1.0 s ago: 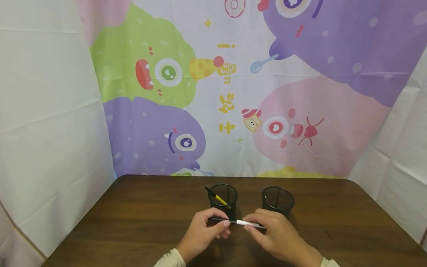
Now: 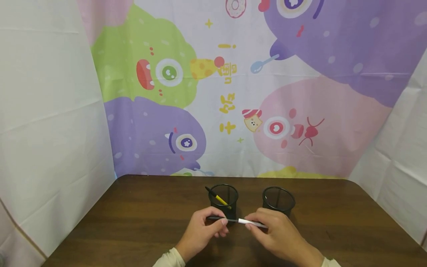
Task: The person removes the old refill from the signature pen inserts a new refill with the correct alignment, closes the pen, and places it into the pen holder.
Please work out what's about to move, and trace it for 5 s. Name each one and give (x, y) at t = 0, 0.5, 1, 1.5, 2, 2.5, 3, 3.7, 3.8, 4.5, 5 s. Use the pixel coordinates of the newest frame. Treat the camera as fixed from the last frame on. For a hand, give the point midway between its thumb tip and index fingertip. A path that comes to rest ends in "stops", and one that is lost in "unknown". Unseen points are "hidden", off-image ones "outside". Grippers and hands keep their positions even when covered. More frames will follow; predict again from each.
white pen barrel: (253, 223) (253, 224) (253, 223) (254, 223) (255, 221) (256, 221) (257, 223) (251, 234) (251, 235) (253, 244) (255, 246)
right hand: (242, 220) (242, 220) (243, 220) (243, 219) (245, 218) (246, 217) (247, 220) (246, 231) (246, 232) (249, 240) (252, 242)

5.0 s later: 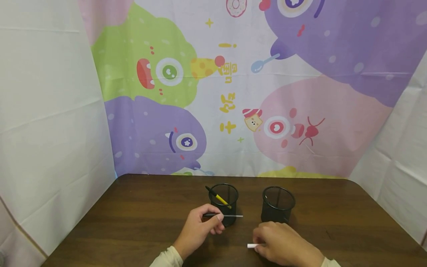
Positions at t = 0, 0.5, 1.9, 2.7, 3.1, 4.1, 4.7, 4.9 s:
black pen grip section: (212, 215) (212, 215) (215, 217) (219, 219) (221, 220) stops
thin pen refill: (231, 216) (231, 216) (234, 220) (236, 222) (236, 224) stops
left hand: (220, 212) (221, 212) (224, 215) (227, 217) (229, 219) stops
right hand: (252, 242) (252, 243) (240, 217) (236, 222) (236, 226) (237, 225) stops

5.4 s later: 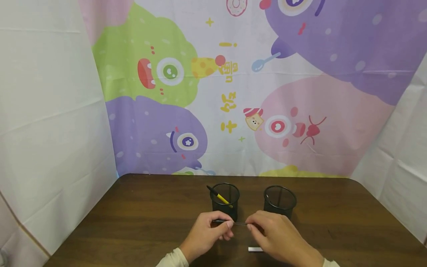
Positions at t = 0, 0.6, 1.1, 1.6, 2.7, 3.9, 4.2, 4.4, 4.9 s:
black pen grip section: (222, 221) (220, 220) (219, 219) (218, 218) (214, 216) stops
thin pen refill: (240, 223) (240, 221) (241, 221) (241, 220) (245, 219) (248, 226) (250, 230) (250, 231) (251, 236)
left hand: (230, 219) (228, 218) (228, 217) (226, 216) (224, 213) stops
right hand: (244, 222) (245, 220) (246, 218) (247, 218) (248, 216) (250, 223) (250, 225) (250, 227) (253, 232)

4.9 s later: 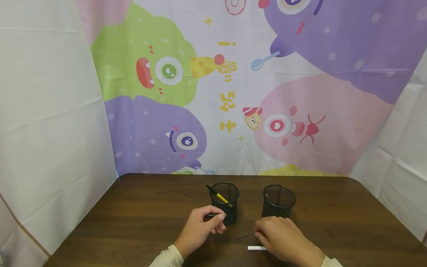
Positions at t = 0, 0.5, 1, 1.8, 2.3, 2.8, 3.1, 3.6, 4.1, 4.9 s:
right hand: (252, 231) (255, 234) (254, 234) (251, 227) (252, 221) (252, 211) (256, 202) (264, 193) (272, 190) (267, 192)

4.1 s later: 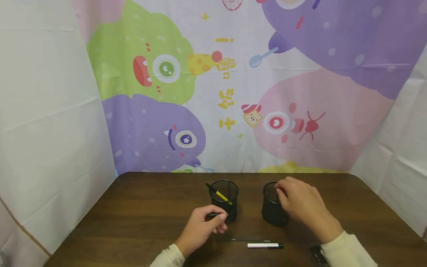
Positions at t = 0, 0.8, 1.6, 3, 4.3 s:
right hand: (272, 188) (267, 190) (264, 192) (261, 191) (267, 191)

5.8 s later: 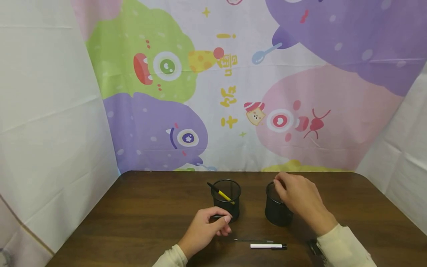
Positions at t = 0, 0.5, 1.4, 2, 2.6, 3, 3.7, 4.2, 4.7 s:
thin pen refill: hidden hidden hidden hidden (262, 195) (258, 201) (252, 208) (249, 214) (247, 217)
right hand: (270, 179) (269, 180) (271, 179) (267, 184) (259, 192) (254, 198) (249, 205) (246, 211) (244, 214)

